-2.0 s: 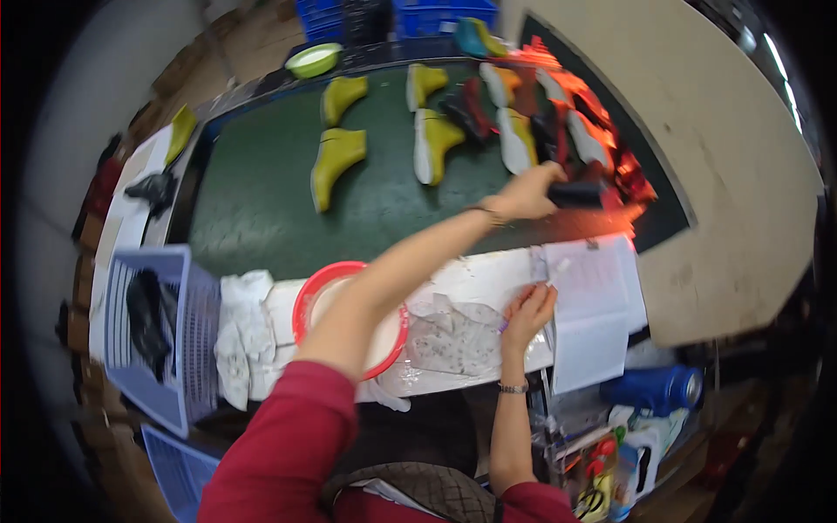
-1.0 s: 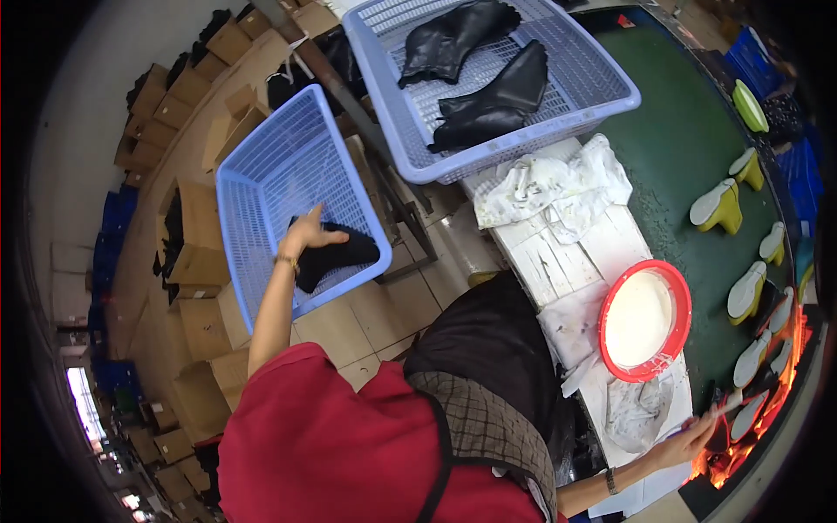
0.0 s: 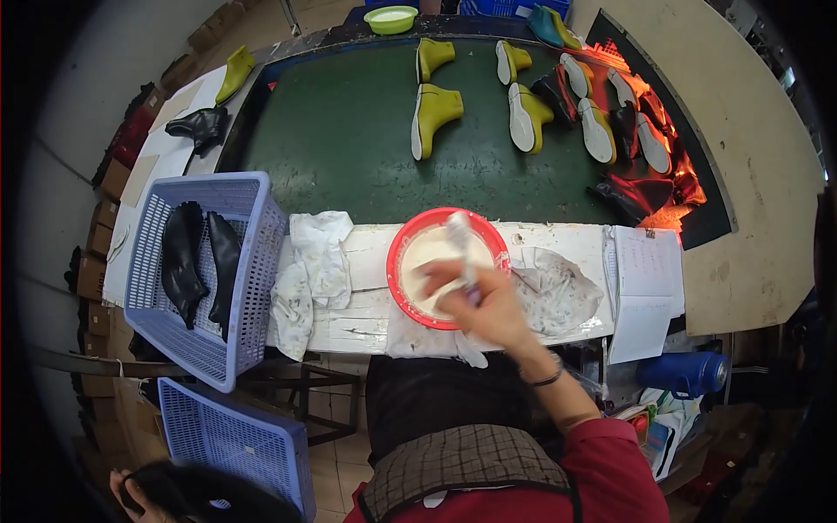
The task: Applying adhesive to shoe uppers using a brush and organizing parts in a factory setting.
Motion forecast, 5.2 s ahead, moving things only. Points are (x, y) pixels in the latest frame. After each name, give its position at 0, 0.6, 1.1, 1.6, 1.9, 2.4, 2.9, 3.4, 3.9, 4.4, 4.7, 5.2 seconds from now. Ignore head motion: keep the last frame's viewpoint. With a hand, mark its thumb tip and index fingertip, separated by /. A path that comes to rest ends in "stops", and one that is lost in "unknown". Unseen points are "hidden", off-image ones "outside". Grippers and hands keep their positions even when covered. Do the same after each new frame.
white and purple toothbrush: (464, 255) (468, 280) (435, 313) (481, 258) (480, 253) (464, 281) (398, 262) (447, 230) (481, 220) (478, 240) (459, 290) (479, 266)
black boot upper: (209, 497) (354, 371) (421, 419) (372, 363) (381, 353) (378, 319) (359, 231) (347, 236) (410, 264) (390, 232) (347, 197) (319, 259)
left hand: (128, 471)/(124, 471) (232, 408)/(224, 413) (398, 463)/(414, 373) (377, 349)/(373, 331) (395, 331)/(390, 317) (379, 286)/(376, 272) (361, 201)/(315, 163) (364, 300)/(299, 245) (384, 342)/(353, 270) (382, 322)/(313, 251) (369, 280)/(285, 242) (304, 336)/(292, 292)
right hand: (437, 309)/(422, 278) (431, 338)/(415, 312) (428, 350)/(419, 337) (494, 265)/(496, 251) (500, 254)/(498, 245) (482, 280)/(480, 270) (394, 294)/(401, 271) (460, 257)/(463, 240) (502, 233)/(503, 222) (498, 258)/(498, 242) (483, 291)/(482, 277) (494, 261)/(495, 254)

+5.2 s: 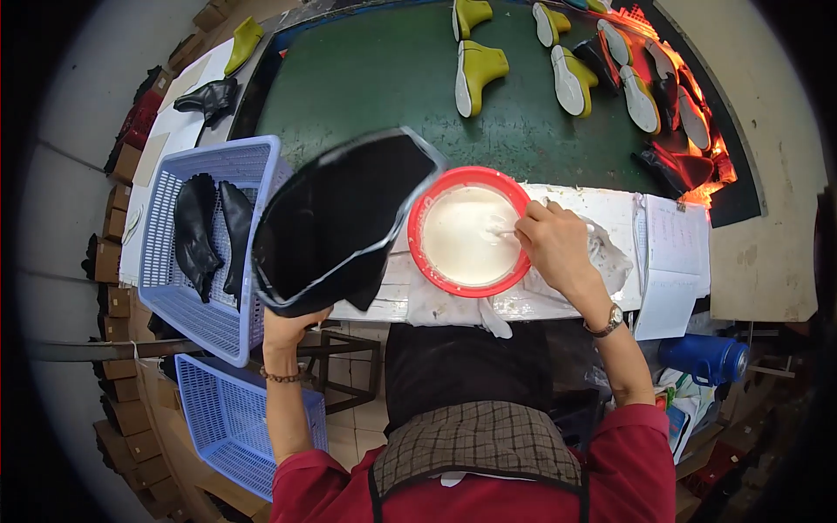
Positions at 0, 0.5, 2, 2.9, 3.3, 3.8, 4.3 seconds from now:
white and purple toothbrush: (510, 233) (502, 210) (512, 129) (716, 190) (694, 172) (554, 148) (473, 228)
black boot upper: (340, 225) (355, 264) (447, 265) (676, 153) (646, 149) stops
black boot upper: (237, 235) (237, 235) (237, 235) (237, 235) (237, 235) (186, 230) (415, 338)
left hand: (324, 307)/(311, 261) (309, 340)/(320, 306) (367, 334)/(408, 287) (649, 179)/(664, 134) (289, 138)/(276, 114) (169, 217)/(170, 225) (409, 325)/(437, 326)
right hand: (526, 227)/(527, 220) (526, 216)/(523, 203) (530, 144)/(523, 133) (700, 187)/(698, 182) (699, 166)/(690, 159) (539, 169)/(540, 173) (441, 285)/(443, 251)

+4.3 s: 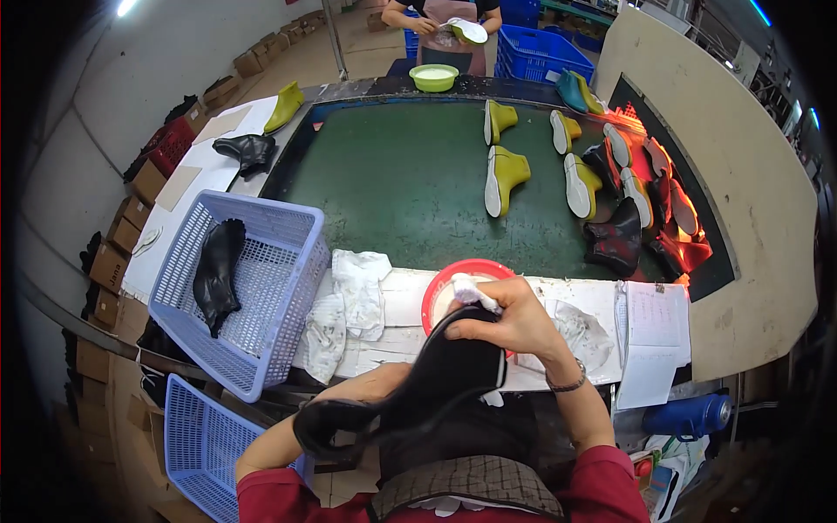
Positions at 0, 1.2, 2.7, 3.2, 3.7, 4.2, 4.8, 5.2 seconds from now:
white and purple toothbrush: (479, 295) (501, 309) (522, 311) (539, 311) (548, 314) (548, 314) (531, 318) (545, 294)
black boot upper: (425, 379) (422, 350) (377, 284) (400, 283) (405, 290) (429, 274) (339, 262) (340, 252)
left hand: (416, 377)/(436, 385) (419, 339)/(416, 327) (352, 343)/(347, 295) (386, 353)/(360, 296) (399, 383)/(383, 352) (403, 352)/(382, 339) (340, 329)/(307, 311) (343, 326)/(308, 305)
right hand: (449, 340)/(452, 314) (511, 314)/(515, 304) (534, 321)/(539, 313) (529, 324)/(542, 296) (390, 390)/(366, 342) (404, 377)/(387, 334) (540, 334)/(540, 316) (554, 316)/(555, 301)

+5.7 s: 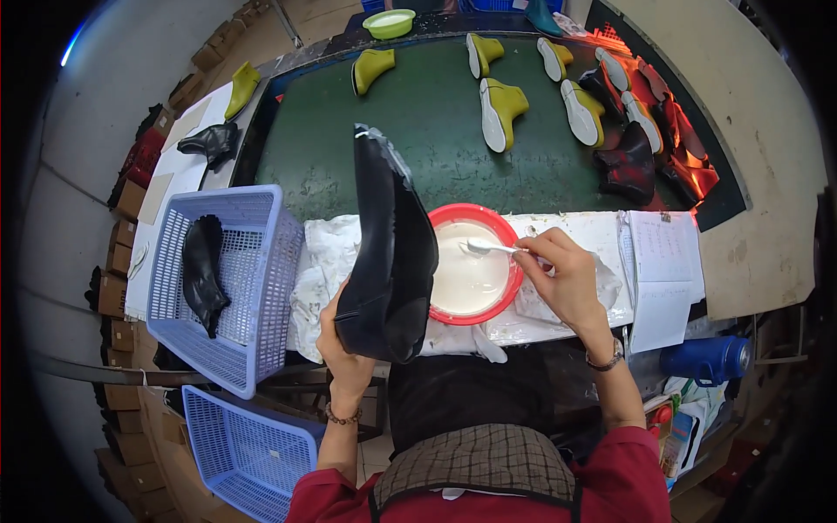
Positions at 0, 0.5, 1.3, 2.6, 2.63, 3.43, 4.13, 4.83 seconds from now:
white and purple toothbrush: (501, 248) (498, 226) (503, 293) (431, 236) (434, 233) (384, 259) (529, 260) (531, 260)
black boot upper: (390, 255) (416, 261) (394, 224) (411, 323) (409, 321) (462, 342) (497, 151) (582, 143)
left hand: (379, 320)/(346, 290) (394, 332)/(362, 299) (375, 289)/(339, 260) (336, 375)/(341, 327) (336, 375)/(341, 327) (373, 387)/(392, 353) (463, 198)/(472, 138) (624, 302)/(661, 279)
right hand: (519, 259)/(523, 252) (517, 237)/(519, 223) (492, 300)/(491, 287) (466, 236)/(463, 226) (468, 235)/(464, 224) (409, 245)/(406, 235) (571, 245)/(574, 245) (655, 361)/(652, 362)

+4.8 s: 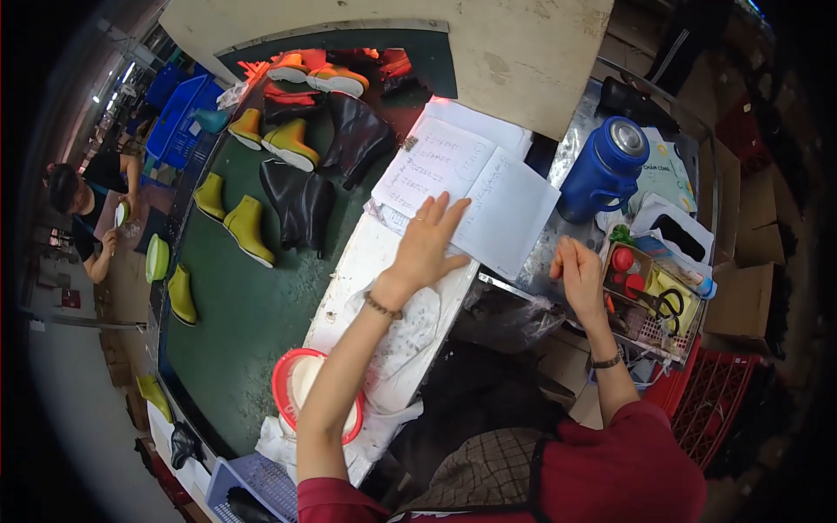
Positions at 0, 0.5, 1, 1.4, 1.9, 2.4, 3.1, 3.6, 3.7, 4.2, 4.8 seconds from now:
white and purple toothbrush: (352, 340) (353, 339) (353, 339) (353, 339) (348, 345) (332, 311) (315, 438) (339, 376) (325, 381) (310, 424) (333, 373)
black boot upper: (251, 506) (251, 506) (251, 506) (251, 506) (261, 521) outside (427, 488) (349, 472) (347, 472) (321, 477) (302, 444)
white paper notebook: (468, 194) (475, 195) (470, 193) (451, 226) (450, 253) stops
left hand: (463, 255)/(466, 201) (470, 255)/(477, 205) (476, 246)/(480, 210) (467, 277)/(454, 250) (273, 509)/(254, 514) outside (405, 522)/(412, 465) (333, 478)/(325, 468) (330, 475)/(325, 466) (299, 478)/(292, 468) (344, 461)/(278, 458)
right hand: (555, 251)/(555, 252) (520, 227)/(516, 209) (570, 219)/(564, 219) (504, 231)/(493, 223) (366, 325)/(348, 321) (354, 316)/(340, 306) (337, 462)/(332, 454) (339, 361)/(334, 356) (332, 365)/(328, 362) (322, 407)/(308, 408) (344, 361)/(339, 355)

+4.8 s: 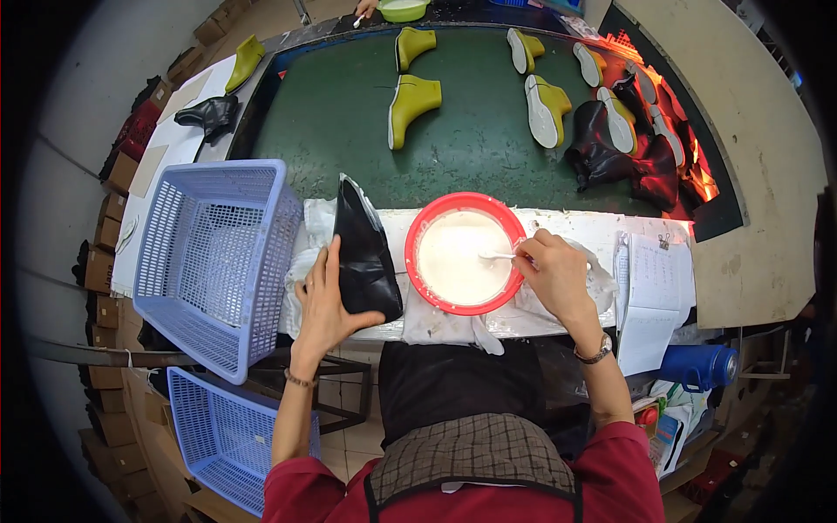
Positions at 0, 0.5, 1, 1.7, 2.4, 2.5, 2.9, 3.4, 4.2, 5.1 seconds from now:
white and purple toothbrush: (504, 256) (514, 254) (506, 244) (484, 213) (496, 244) (503, 251) (465, 234) (427, 250) (409, 268) (520, 253)
black boot upper: (365, 255) (358, 244) (339, 234) (397, 242) (357, 220) (353, 244) (367, 284) (407, 323) (458, 335) (426, 110)
left hand: (378, 312)/(333, 237) (338, 307)/(334, 248) (332, 323)/(314, 260) (364, 343)/(361, 277) (331, 286)/(317, 235) (313, 293)/(305, 257) (290, 316)/(282, 285) (335, 332)/(346, 300) (383, 366)/(406, 349) (395, 164)/(407, 159)
right hand: (520, 261)/(523, 254) (529, 261)/(533, 252) (522, 252)/(524, 242) (501, 227)/(503, 214) (511, 254)/(511, 248) (518, 245)/(518, 239) (494, 239)/(490, 226) (456, 246)/(450, 232) (440, 257)/(431, 243) (551, 238)/(542, 229)

